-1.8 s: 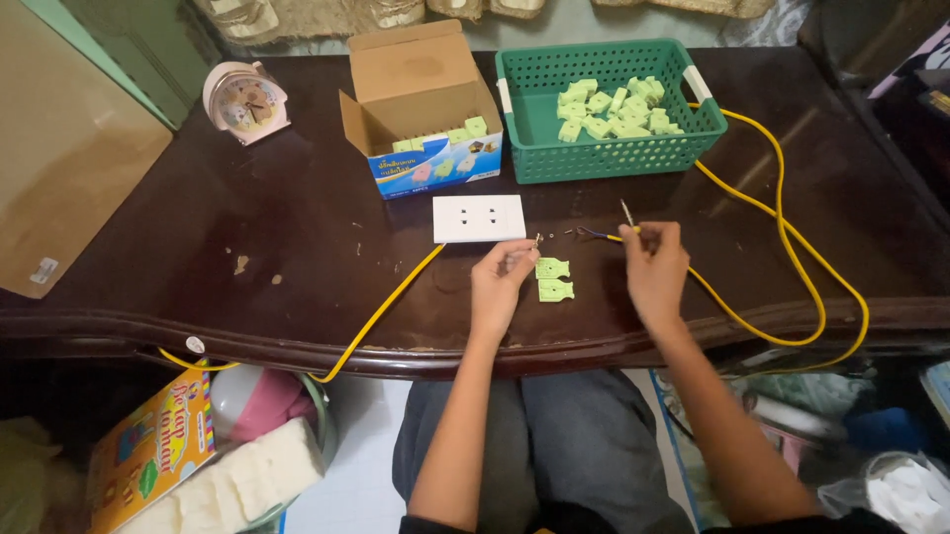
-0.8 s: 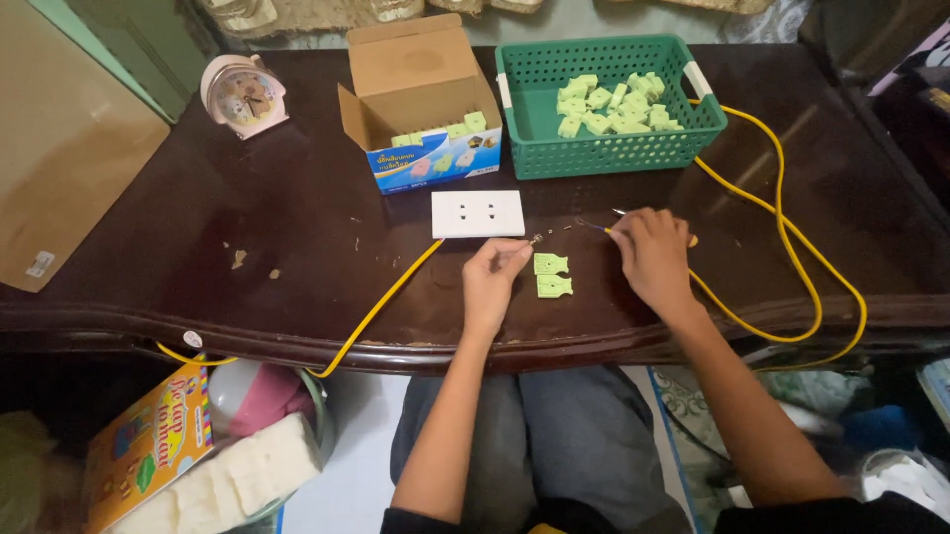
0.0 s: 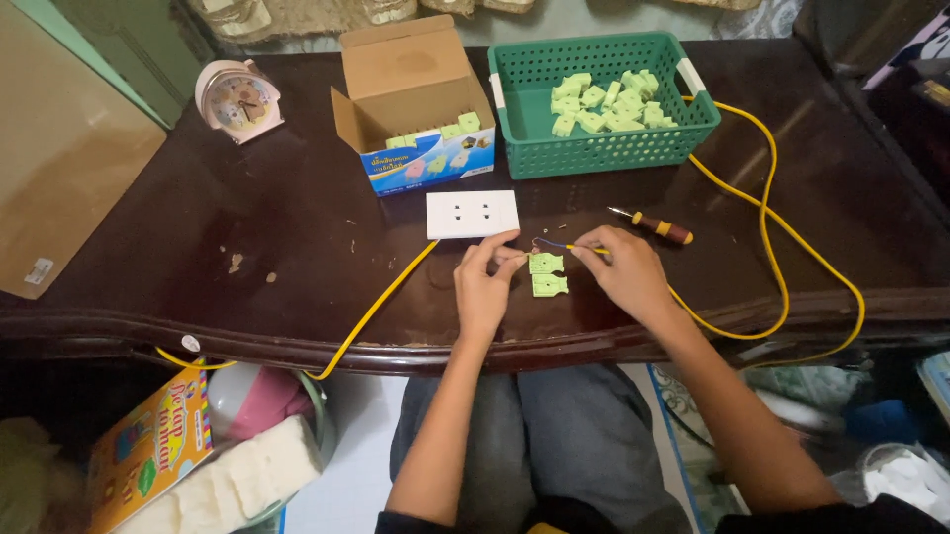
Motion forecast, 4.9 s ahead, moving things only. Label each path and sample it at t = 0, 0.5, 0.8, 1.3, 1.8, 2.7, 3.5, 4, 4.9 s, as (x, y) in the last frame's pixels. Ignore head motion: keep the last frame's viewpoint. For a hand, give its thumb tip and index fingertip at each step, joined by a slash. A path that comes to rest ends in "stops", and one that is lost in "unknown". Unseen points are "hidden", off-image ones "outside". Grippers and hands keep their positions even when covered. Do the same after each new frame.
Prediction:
left hand: (525, 260)/(519, 234) (507, 261)/(500, 248) (505, 258)/(498, 261) (513, 259)/(510, 246) (521, 261)/(518, 246) (517, 257)/(526, 257) (528, 261)/(529, 253) (545, 305)/(534, 291) (547, 300)/(550, 280)
right hand: (577, 251)/(578, 245) (579, 255)/(579, 251) (579, 256)/(581, 253) (574, 259)/(574, 256) (572, 267)/(569, 266) (582, 263)/(585, 261) stops

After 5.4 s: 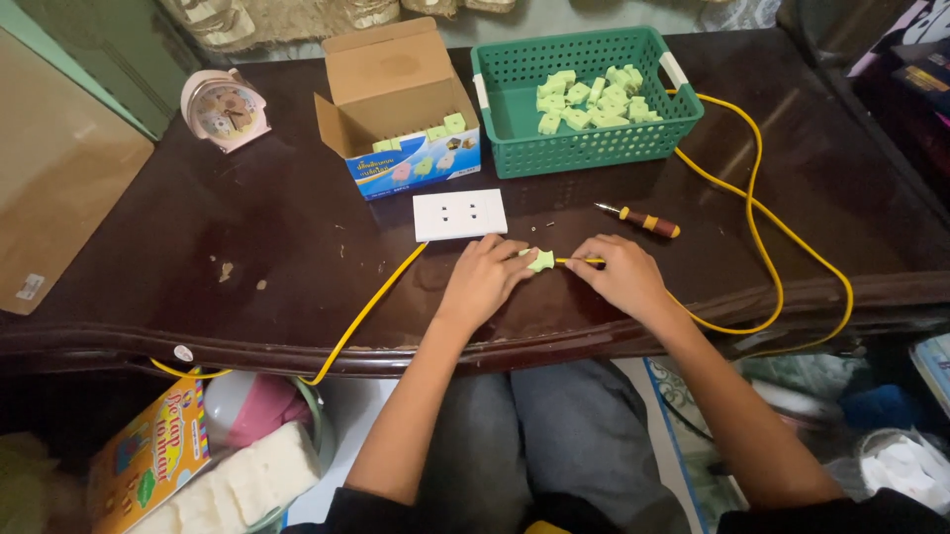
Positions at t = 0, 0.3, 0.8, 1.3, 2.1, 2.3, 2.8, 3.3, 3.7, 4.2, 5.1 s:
light green plug casing half: (537, 263) (540, 263) (574, 236) (563, 235) (545, 236) (549, 225) (521, 207) (515, 216) (519, 218) (518, 218) (507, 216)
light green plug casing half: (539, 260) (541, 260) (574, 233) (563, 232) (547, 233) (550, 222) (524, 207) (518, 216) (522, 218) (519, 218) (510, 216)
left hand: (533, 274)/(537, 258) (531, 268)/(539, 258) (548, 250)/(532, 223) (536, 253)/(525, 260) (541, 241)/(532, 238) (559, 254)/(549, 227) (531, 225)/(522, 208) (520, 230)/(512, 218) (524, 231)/(517, 220) (522, 230)/(517, 218) (509, 228)/(507, 216)
right hand: (572, 267)/(576, 264) (558, 281)/(553, 244) (576, 245)/(584, 239) (564, 245)/(568, 240) (555, 239)/(547, 237) (562, 230)/(555, 228) (531, 262)/(530, 206) (556, 229)/(559, 218) (550, 232)/(554, 231) (529, 222)/(533, 220) (614, 221)/(623, 218)

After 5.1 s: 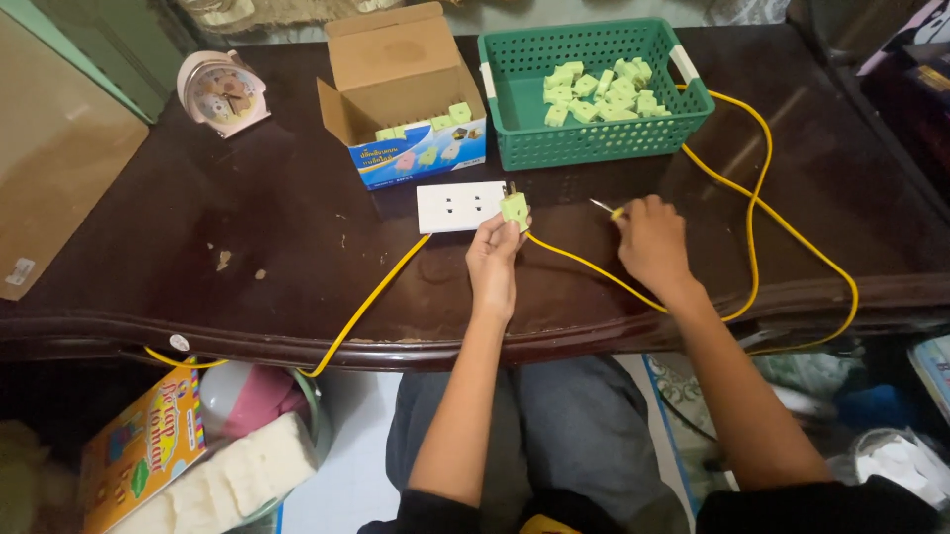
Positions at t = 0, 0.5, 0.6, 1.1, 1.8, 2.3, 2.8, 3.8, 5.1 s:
red and yellow screwdriver: (638, 225) (579, 239) (579, 240) (584, 228) (585, 233) (587, 239) (585, 237) (585, 237) (579, 244)
left hand: (515, 223)/(513, 210) (516, 224)/(513, 210) (517, 223)/(514, 211) (524, 227)/(520, 211) stops
right hand: (621, 218)/(629, 214) (546, 243)/(560, 227) (546, 241)/(561, 229) (546, 224)/(556, 213) (559, 214)/(566, 227) (550, 246)/(570, 234) (558, 212)/(561, 232) (549, 242)/(568, 223) (552, 216)/(561, 239)

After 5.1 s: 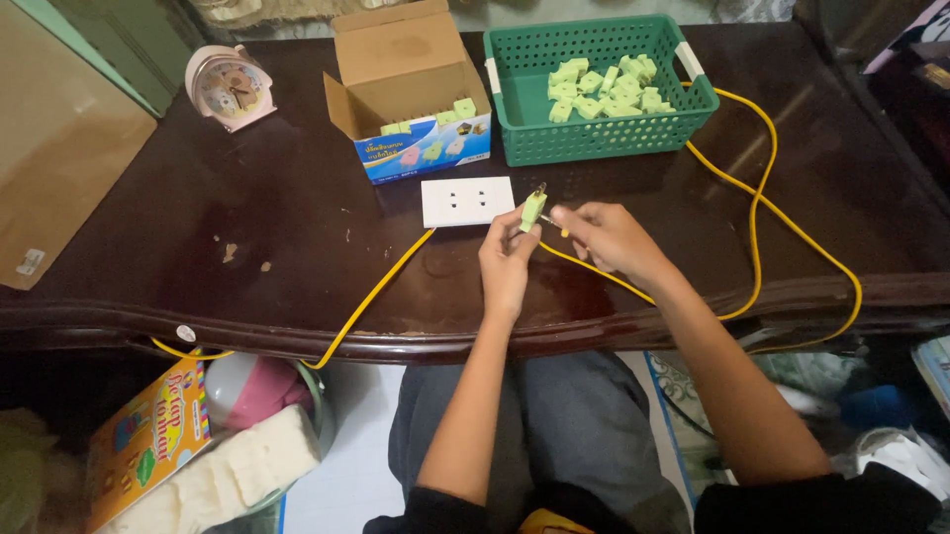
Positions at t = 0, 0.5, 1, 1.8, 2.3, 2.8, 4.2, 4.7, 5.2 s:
red and yellow screwdriver: (585, 240) (584, 238) (579, 246) (575, 249) (568, 250) (641, 214) stops
yellow electrical cable: (757, 196) (757, 193) (756, 195) (757, 194) (757, 193) (755, 195) (746, 185) (721, 171) (720, 173)
light green plug casing half: (531, 211) (529, 210) (529, 208) (529, 208) (525, 205) (512, 203) (498, 188) (491, 189) (489, 188)
light green plug casing half: (536, 211) (534, 210) (533, 209) (532, 208) (528, 206) (514, 202) (497, 185) stops
left hand: (537, 226)/(528, 205) (533, 226)/(523, 203) (531, 225)/(521, 201) (529, 225)/(521, 201) (522, 224)/(514, 201) (515, 214)/(507, 202) (511, 203)/(473, 150) (499, 223)/(427, 183) (497, 225)/(426, 183)
right hand: (558, 212)/(566, 235) (558, 227)/(565, 244) (555, 206)/(578, 255) (551, 225)/(551, 243) (546, 210)/(555, 249) (614, 212)/(622, 201) (511, 188)/(504, 173) (491, 191)/(492, 173) (485, 192)/(492, 174)

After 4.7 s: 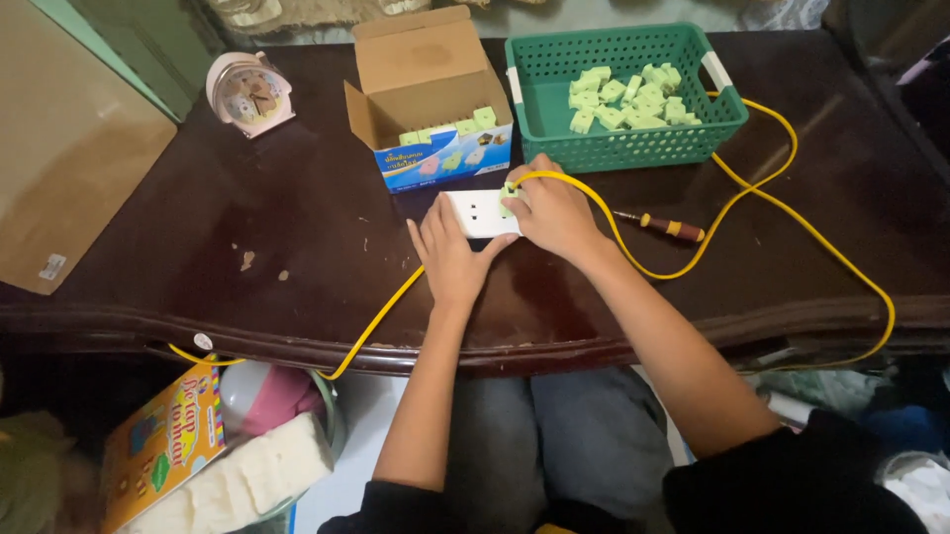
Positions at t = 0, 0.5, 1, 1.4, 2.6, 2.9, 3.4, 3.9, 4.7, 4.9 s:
right hand: (509, 202)/(510, 184) (502, 203)/(510, 185) (499, 207)/(509, 187) (492, 212)/(506, 198) stops

